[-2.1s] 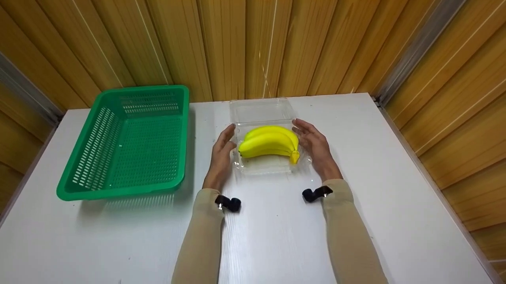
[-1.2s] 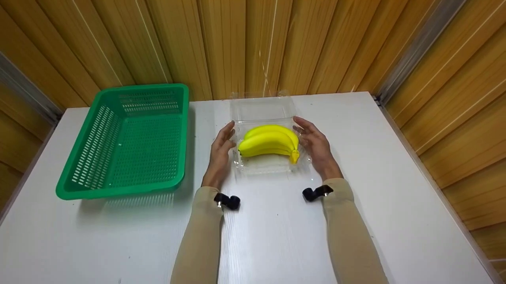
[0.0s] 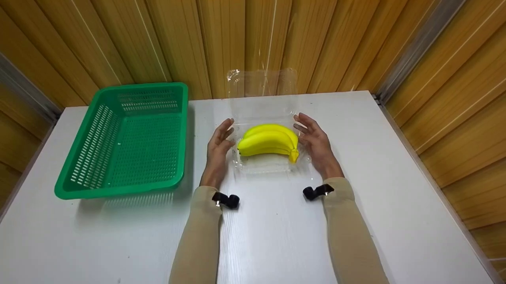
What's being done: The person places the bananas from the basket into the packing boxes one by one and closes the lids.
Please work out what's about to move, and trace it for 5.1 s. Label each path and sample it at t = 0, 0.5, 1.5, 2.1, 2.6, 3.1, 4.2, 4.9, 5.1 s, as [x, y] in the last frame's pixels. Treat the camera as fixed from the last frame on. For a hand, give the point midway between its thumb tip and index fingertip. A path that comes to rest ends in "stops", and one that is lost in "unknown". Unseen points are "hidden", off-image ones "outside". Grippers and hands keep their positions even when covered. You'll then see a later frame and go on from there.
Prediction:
clear plastic clamshell box: [266, 129] [267, 128] [269, 132] [270, 139] [270, 143] stops
left hand: [235, 132] [234, 132] [234, 132] [234, 134] [235, 135] [235, 136] [235, 144] [237, 149] [238, 150]
right hand: [303, 127] [304, 125] [305, 127] [304, 127] [303, 129] [304, 128] [309, 132] [309, 135] [311, 139]

